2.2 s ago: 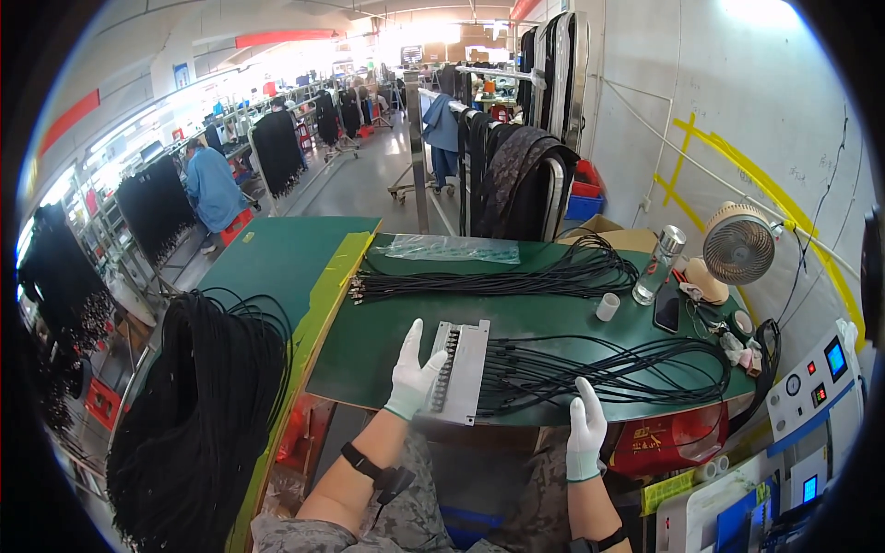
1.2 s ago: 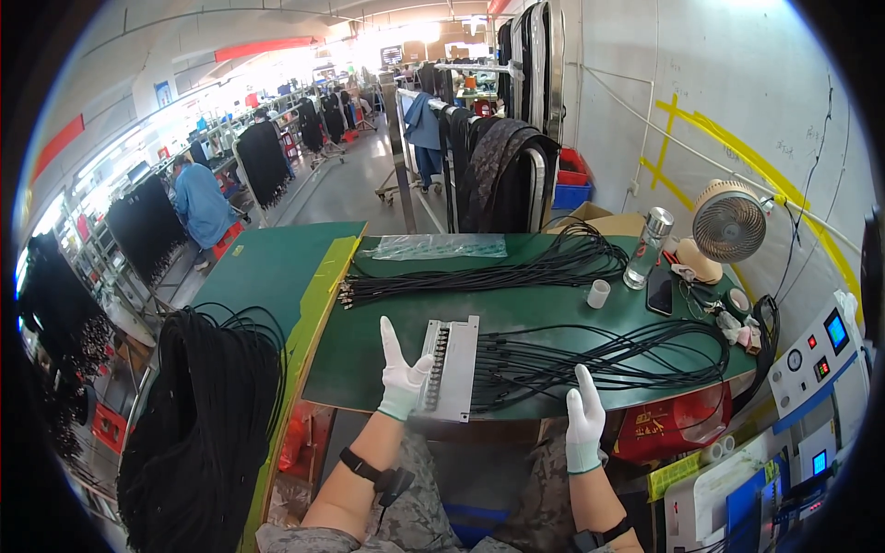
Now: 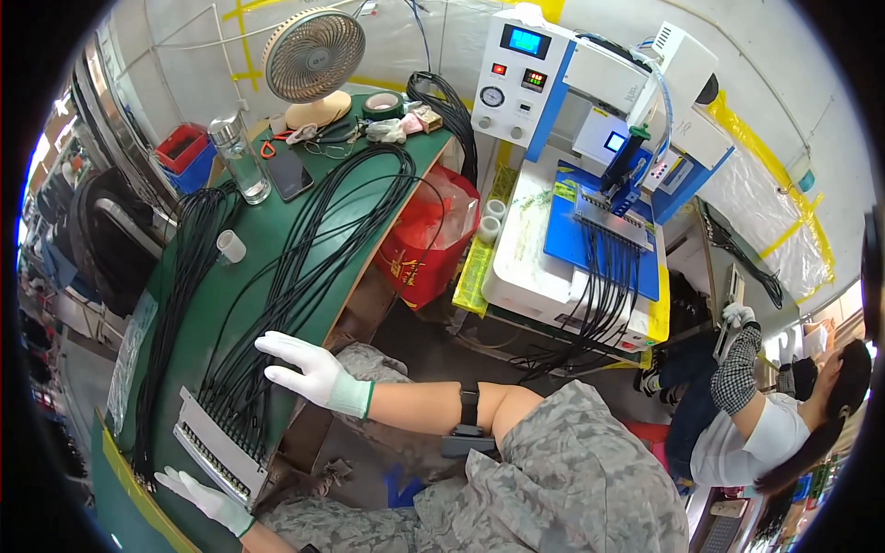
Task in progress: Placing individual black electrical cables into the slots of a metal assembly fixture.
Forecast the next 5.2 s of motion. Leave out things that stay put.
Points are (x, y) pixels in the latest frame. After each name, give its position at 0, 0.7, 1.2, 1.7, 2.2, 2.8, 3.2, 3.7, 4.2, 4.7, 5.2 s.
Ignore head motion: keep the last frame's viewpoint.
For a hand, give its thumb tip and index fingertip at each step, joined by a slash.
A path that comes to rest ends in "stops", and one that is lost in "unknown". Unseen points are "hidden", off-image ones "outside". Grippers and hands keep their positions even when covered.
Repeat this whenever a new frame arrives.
left hand: (183, 474)/(159, 471) (186, 475)/(167, 462) (185, 474)/(168, 461) (180, 473)/(169, 459) stops

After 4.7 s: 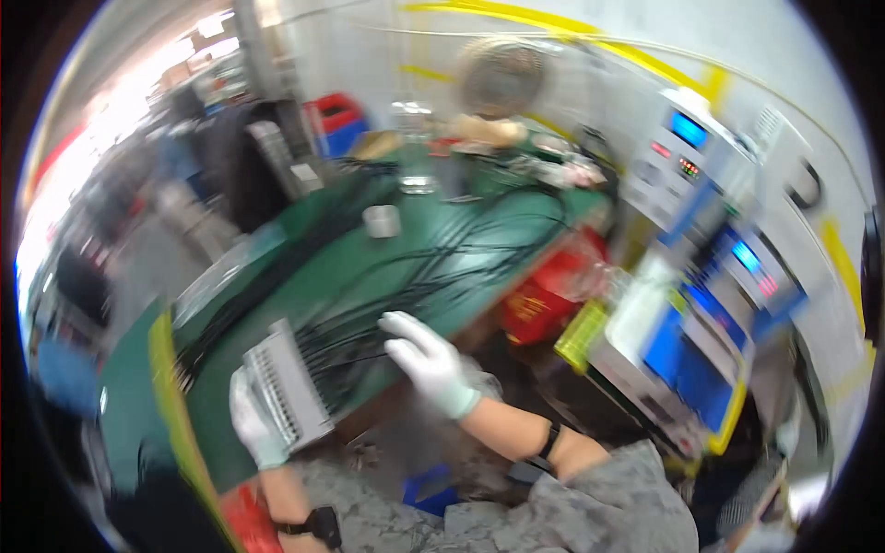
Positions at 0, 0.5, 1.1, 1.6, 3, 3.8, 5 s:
left hand: (247, 388)/(250, 370) (237, 395)/(224, 384) (230, 397)/(262, 417) (225, 399)/(252, 414) (219, 397)/(228, 390) (223, 391)/(235, 392) (217, 392)/(223, 393)
right hand: (399, 347)/(397, 319) (429, 332)/(428, 298) (436, 327)/(432, 296) (437, 325)/(432, 295) (383, 341)/(387, 309) (398, 339)/(406, 305) (400, 339)/(405, 308)

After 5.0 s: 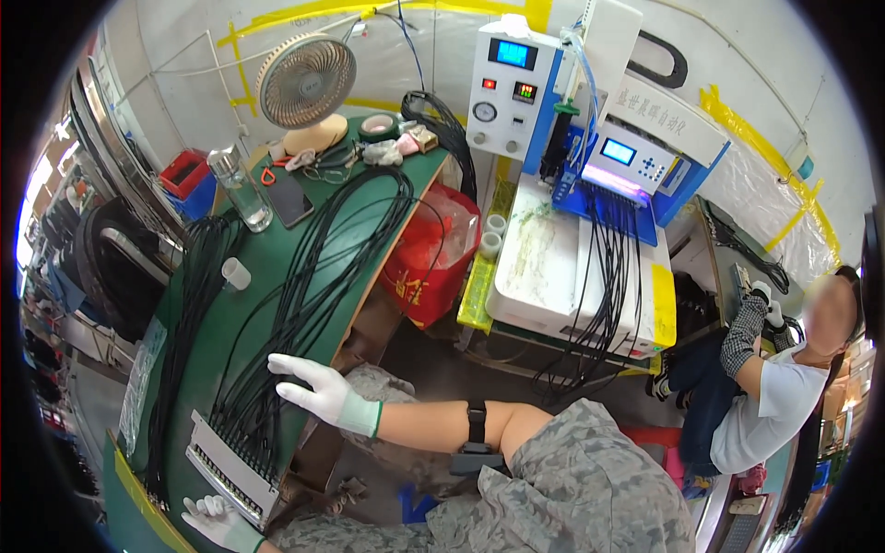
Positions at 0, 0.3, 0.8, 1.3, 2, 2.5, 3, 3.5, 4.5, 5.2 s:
metal fixture loaded with black cables: (232, 469) (232, 469) (232, 469) (232, 469) (232, 469) (232, 469) (232, 469) (232, 469) (224, 484) (788, 126)
hinged metal cable fixture: (613, 187) (613, 187) (613, 187) (613, 187) (613, 187) (615, 269) (636, 268) (317, 461) (287, 474) (239, 414)
bundle of black cables: (608, 282) (608, 282) (608, 282) (608, 282) (608, 282) (602, 340) (628, 348) (392, 454) (379, 439) (344, 411)
left hand: (188, 510)/(192, 509) (187, 509)/(195, 501) (184, 511)/(187, 493) (180, 520)/(185, 499) (178, 525)/(186, 508) (272, 513)/(309, 506) (333, 467)/(358, 449) (362, 462)/(339, 429) (306, 497)/(286, 474) (222, 449)/(223, 432)
right hand: (282, 390)/(274, 357) (286, 388)/(278, 356) (290, 379)/(281, 345) (384, 301)/(394, 263) (586, 233)/(598, 218) (640, 259)/(652, 267) (656, 240)/(655, 245) (357, 376)/(368, 349) (219, 474)/(189, 428) (745, 175)/(732, 159)

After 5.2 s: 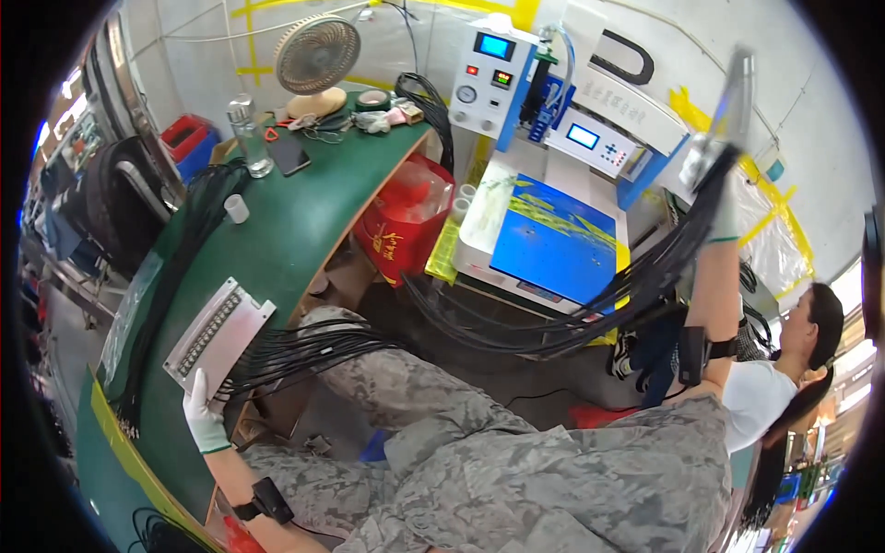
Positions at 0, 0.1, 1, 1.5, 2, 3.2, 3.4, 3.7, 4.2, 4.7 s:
metal fixture loaded with black cables: (729, 111) (669, 159) (571, 240) (568, 239) (575, 201) stops
hinged metal cable fixture: (219, 339) (222, 333) (220, 343) (220, 341) (220, 342) (229, 334) (235, 332) (241, 326) (245, 318) (246, 318)
bundle of black cables: (315, 348) (321, 347) (324, 359) (329, 357) (325, 357) (328, 350) (329, 346) (317, 344) (322, 345) (305, 313)
left hand: (197, 372)/(200, 358) (196, 372)/(200, 358) (192, 386)/(199, 376) (191, 387)/(198, 377) (191, 386)/(199, 377) (200, 378)/(199, 368) (212, 382)/(195, 368) (228, 393)/(204, 377) (232, 395)/(205, 382) (184, 429)/(169, 421)
right hand: (686, 151)/(680, 144) (655, 172)/(657, 173) (590, 230)/(605, 243) (585, 232)/(608, 245) (619, 282)/(628, 263) (422, 232)/(416, 225) (304, 265)/(309, 276) (258, 290)/(272, 304) (264, 291)/(278, 298) (232, 403)/(219, 397)

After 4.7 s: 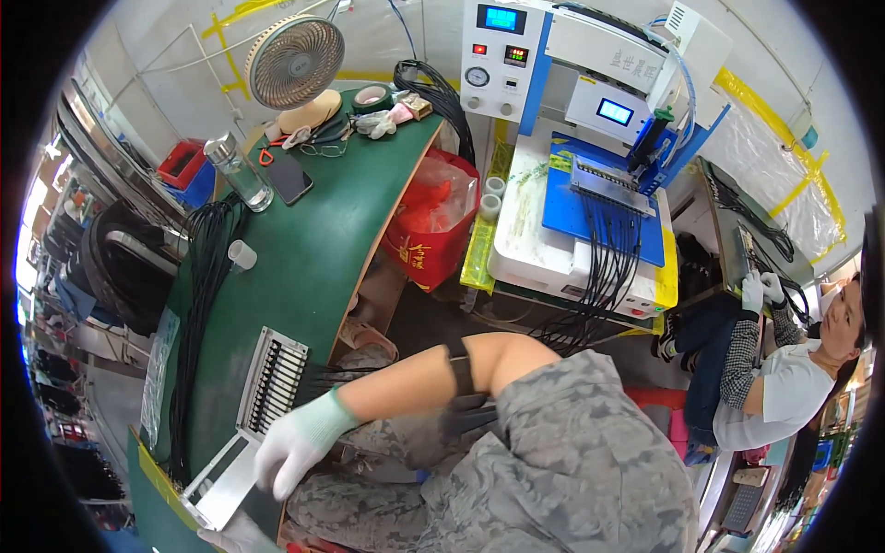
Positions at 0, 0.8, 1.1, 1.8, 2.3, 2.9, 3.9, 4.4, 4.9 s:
hinged metal cable fixture: (272, 387) (252, 419) (252, 419) (252, 419) (252, 419) (252, 419) (257, 418) (230, 429) (228, 439)
bundle of black cables: (332, 376) (310, 424) (297, 419) (339, 431) (361, 428) (248, 477) hidden hidden hidden
left hand: (238, 491)/(221, 484) (297, 463)/(241, 442) (296, 464)/(241, 443) (307, 463)/(253, 440) (349, 472)/(298, 424) (176, 547)/(189, 550) (255, 501)/(246, 500) outside outside
right hand: (280, 488)/(266, 477) (336, 437)/(308, 424) (303, 423)/(303, 431) (347, 435)/(352, 447) (385, 428)/(384, 434) (366, 337)/(347, 329) (316, 411)/(273, 402) (271, 407)/(244, 407) (266, 404)/(242, 402)

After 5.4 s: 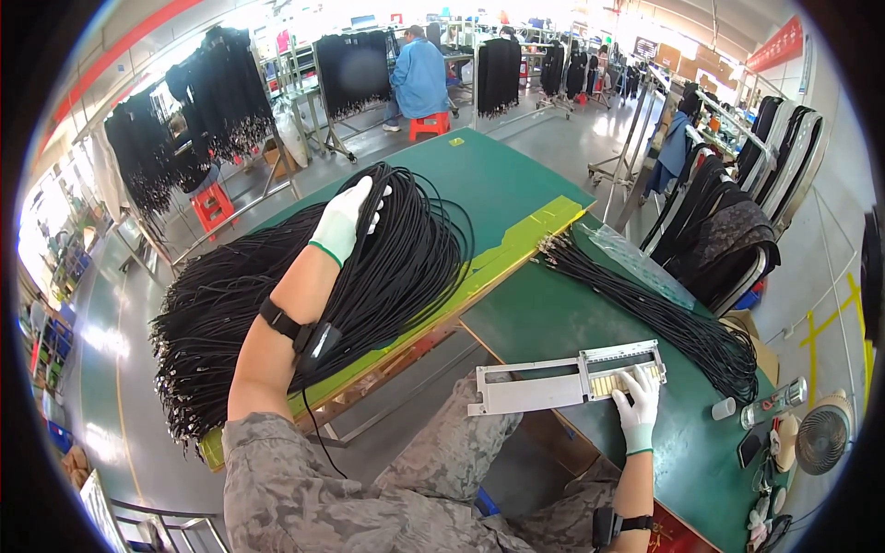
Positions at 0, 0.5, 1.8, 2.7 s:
handful of black cables: (369, 210) (371, 213) (368, 204) (354, 198)
left hand: (372, 180)/(384, 192) (382, 183)/(393, 190) (385, 183)/(387, 189) (373, 189)/(363, 194)

